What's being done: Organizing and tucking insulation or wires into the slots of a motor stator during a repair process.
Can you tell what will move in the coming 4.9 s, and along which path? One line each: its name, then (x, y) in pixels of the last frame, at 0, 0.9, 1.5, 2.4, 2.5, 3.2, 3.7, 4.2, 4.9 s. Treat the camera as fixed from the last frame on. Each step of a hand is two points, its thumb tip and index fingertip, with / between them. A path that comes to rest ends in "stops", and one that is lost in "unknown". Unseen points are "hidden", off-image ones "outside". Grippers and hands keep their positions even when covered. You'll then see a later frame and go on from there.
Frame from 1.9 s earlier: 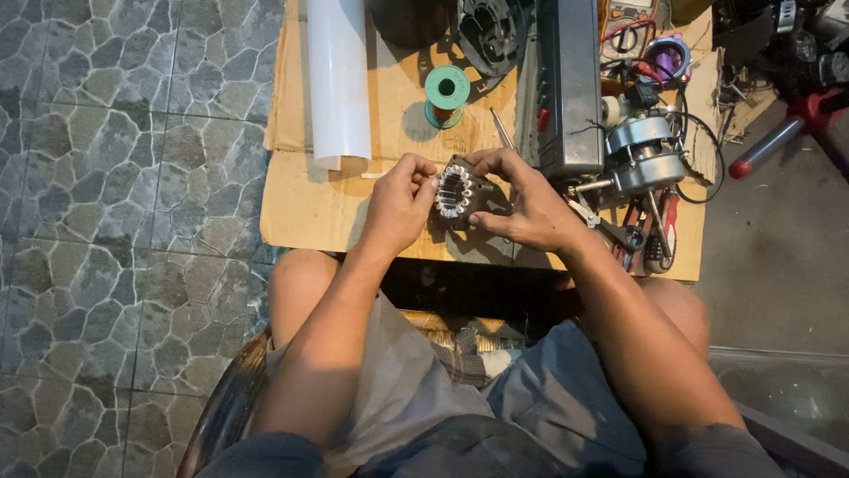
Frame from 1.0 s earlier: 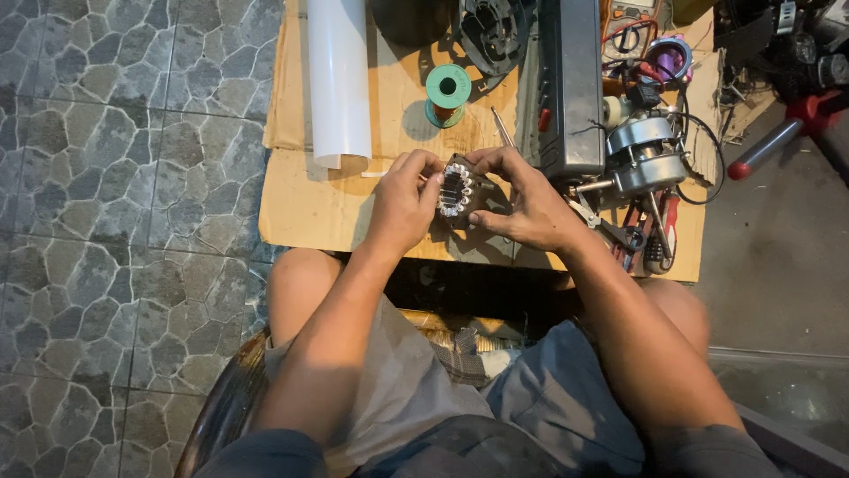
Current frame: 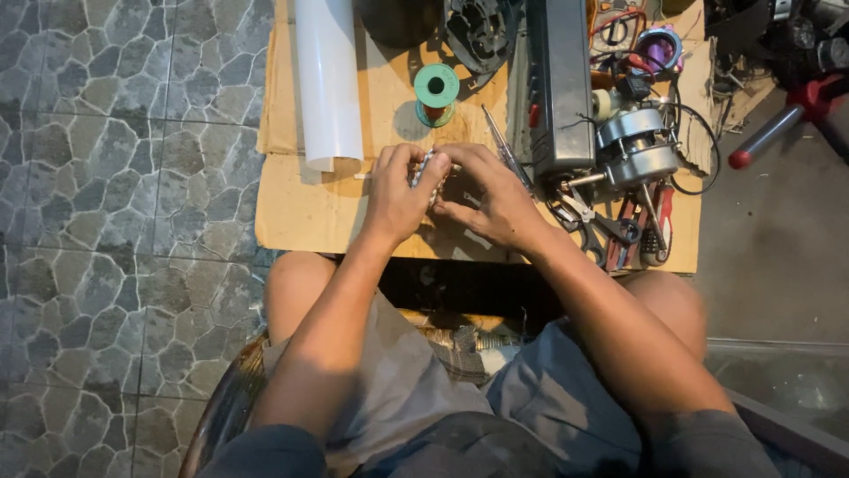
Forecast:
motor stator with white slot insulation: (432, 181) (430, 185) (428, 185) (429, 187) (430, 186) (430, 186) (429, 186) (430, 187) (451, 259)
thin screwdriver with clear handle: (507, 151) (507, 151) (507, 151) (507, 151) (507, 151) (490, 166) (448, 302) hidden hidden
left hand: (447, 159)/(427, 164) (434, 146)/(422, 179) (425, 147)/(421, 186) (425, 147)/(424, 188) (429, 148)/(423, 187) (427, 150)/(419, 182) (429, 150)/(420, 184) (429, 151)/(419, 181) (468, 248)/(445, 259)
right hand: (435, 210)/(433, 153) (424, 216)/(437, 151) (464, 212)/(457, 203) (451, 216)/(454, 201) (457, 215)/(458, 202) (502, 193)/(503, 189) (451, 250)/(461, 234) (442, 249)/(452, 240) (453, 302)/(456, 302)

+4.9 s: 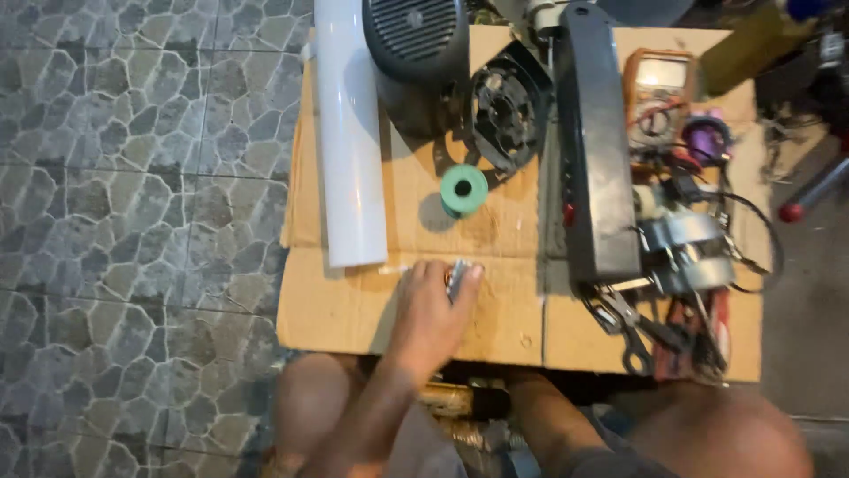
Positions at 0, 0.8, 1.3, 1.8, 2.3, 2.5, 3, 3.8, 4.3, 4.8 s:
motor stator with white slot insulation: (458, 280) (453, 290) (429, 198) (436, 200) (431, 194) (432, 194) (433, 195) (436, 191) (437, 192) (447, 190)
thin screwdriver with clear handle: hidden hidden hidden (498, 241) (465, 199) (464, 200) (463, 201) (460, 194) (466, 191) hidden
left hand: (475, 270)/(452, 280) (464, 283)/(461, 296) (431, 159)/(422, 193) (451, 173)/(430, 199) (431, 159)/(422, 191) (435, 161)/(423, 193) (436, 162)/(422, 195) (442, 164)/(425, 187) (438, 161)/(411, 168) (466, 180)/(427, 174)
right hand: (456, 316)/(459, 316) (464, 304)/(464, 299) (462, 304)/(459, 297) (507, 239)/(499, 236) (477, 211)/(460, 191) (474, 210)/(459, 194) (478, 210)/(461, 195) (469, 212)/(455, 195) (477, 207)/(462, 195) (449, 235)/(466, 156)

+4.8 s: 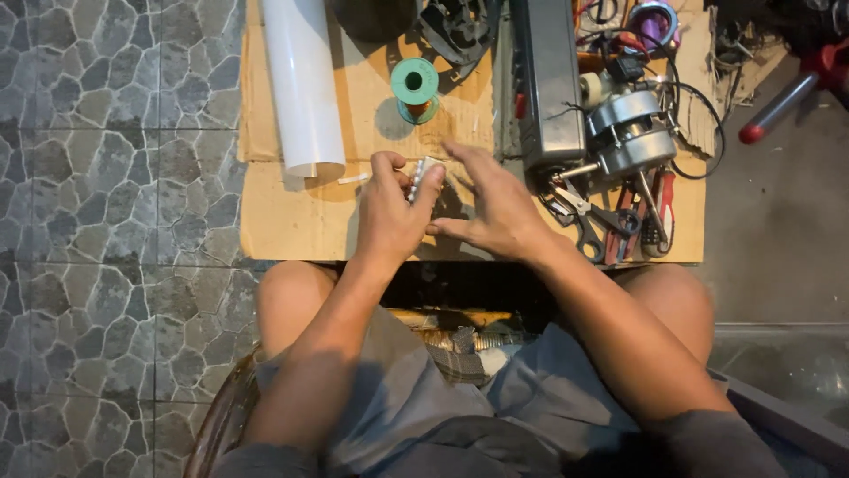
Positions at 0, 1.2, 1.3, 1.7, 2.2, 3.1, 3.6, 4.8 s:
left hand: (442, 172)/(403, 166) (408, 182)/(413, 176) (409, 181)/(414, 175) (407, 179)/(419, 176) (398, 161)/(406, 175) (410, 163)/(403, 179) stops
right hand: (430, 231)/(442, 145) (452, 229)/(454, 161) (452, 228)/(452, 158) (443, 227)/(448, 155) (414, 217)/(426, 144) (444, 202)/(441, 191) (447, 199)/(441, 190) (491, 214)/(485, 194)

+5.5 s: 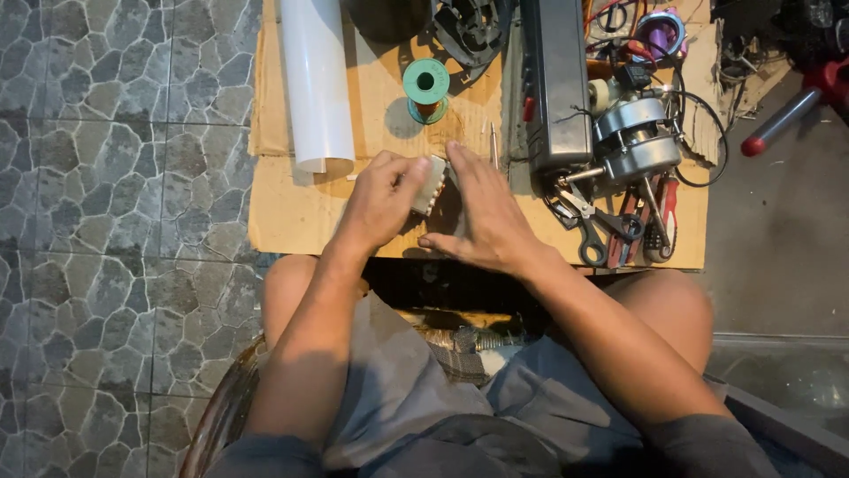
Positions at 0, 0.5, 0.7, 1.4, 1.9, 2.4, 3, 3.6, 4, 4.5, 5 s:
motor stator with white slot insulation: (428, 186) (440, 193) (440, 194) (439, 193) (440, 193) (459, 193) (451, 190) (463, 196) (459, 195) (457, 194) (450, 193)
left hand: (428, 163)/(426, 179) (415, 183)/(418, 168) (420, 186)/(425, 174) (418, 181)/(427, 174) (424, 177)/(433, 176) (416, 171)/(421, 174) (430, 194)/(432, 178) (434, 196)/(439, 181) (433, 187)/(434, 177) (434, 188)/(439, 182) (440, 178)/(442, 195)
right hand: (427, 239)/(444, 146) (433, 232)/(448, 157) (441, 233)/(449, 159) (436, 233)/(449, 159) (440, 230)/(451, 157) (442, 229)/(452, 153) (443, 235)/(451, 146) (468, 235)/(471, 160) (466, 233)/(467, 153) (462, 234)/(462, 153) (458, 230)/(456, 151)

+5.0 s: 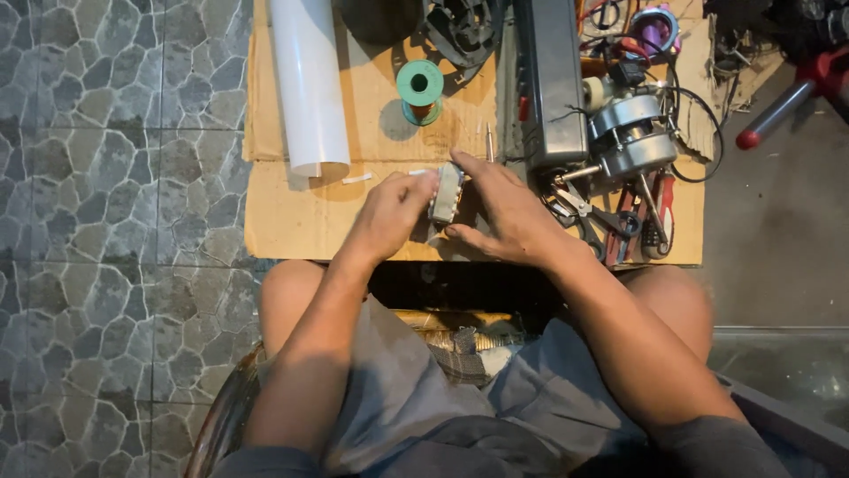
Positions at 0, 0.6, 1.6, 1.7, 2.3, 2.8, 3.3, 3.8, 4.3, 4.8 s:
motor stator with white slot insulation: (446, 195) (434, 192) (463, 208) (449, 200) (434, 190) stops
small white insulation strip: (418, 171) hidden hidden hidden (455, 188) (452, 190) (450, 185) (446, 181) hidden hidden
left hand: (435, 180)/(438, 196) (427, 184)/(420, 208) (472, 206)/(450, 209) (454, 201)/(436, 196) (429, 187)/(421, 205) stops
right hand: (455, 232)/(451, 152) (464, 192)/(464, 192) (410, 162)/(416, 155) (409, 136)/(409, 127) (469, 191)/(464, 184) (466, 195)/(462, 192) (465, 192)/(460, 187) (460, 193)/(462, 190) (466, 197)/(476, 201) (459, 199)/(458, 197)

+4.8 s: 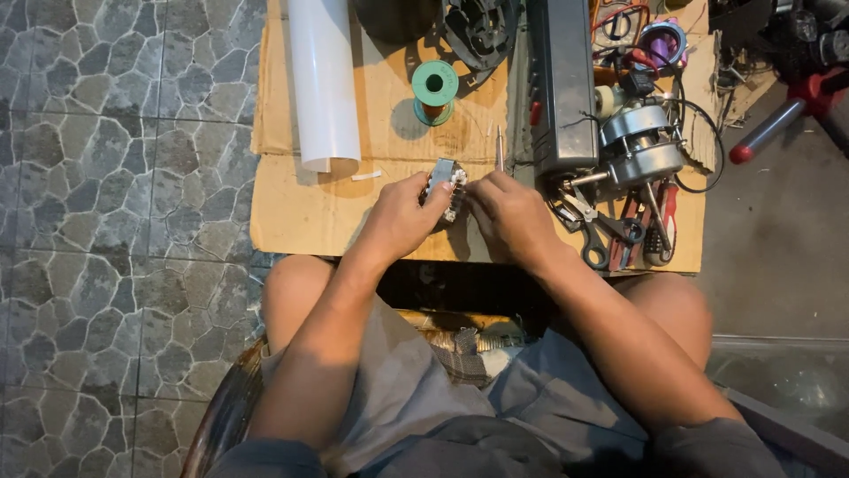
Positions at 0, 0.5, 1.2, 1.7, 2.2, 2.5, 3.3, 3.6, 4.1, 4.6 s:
motor stator with white slot insulation: (444, 190) (446, 190) (445, 189) (447, 189) (439, 192) (426, 187) (428, 192) stops
left hand: (446, 182)/(429, 209) (445, 185)/(431, 211) (444, 182)/(430, 208) (462, 213)/(443, 196) (445, 203)/(429, 194) (433, 179)/(431, 180) (420, 190)/(426, 181) (426, 193)/(429, 181) (428, 193)/(429, 182) (429, 199)/(427, 188)
right hand: (470, 199)/(469, 197) (467, 195)/(469, 191) (473, 208)/(466, 203) (482, 193)/(481, 179) (466, 201)/(464, 200) (461, 211)/(465, 210) (458, 223)/(458, 223) (453, 221)/(451, 218) (451, 223)/(447, 219) (450, 228)/(454, 226)

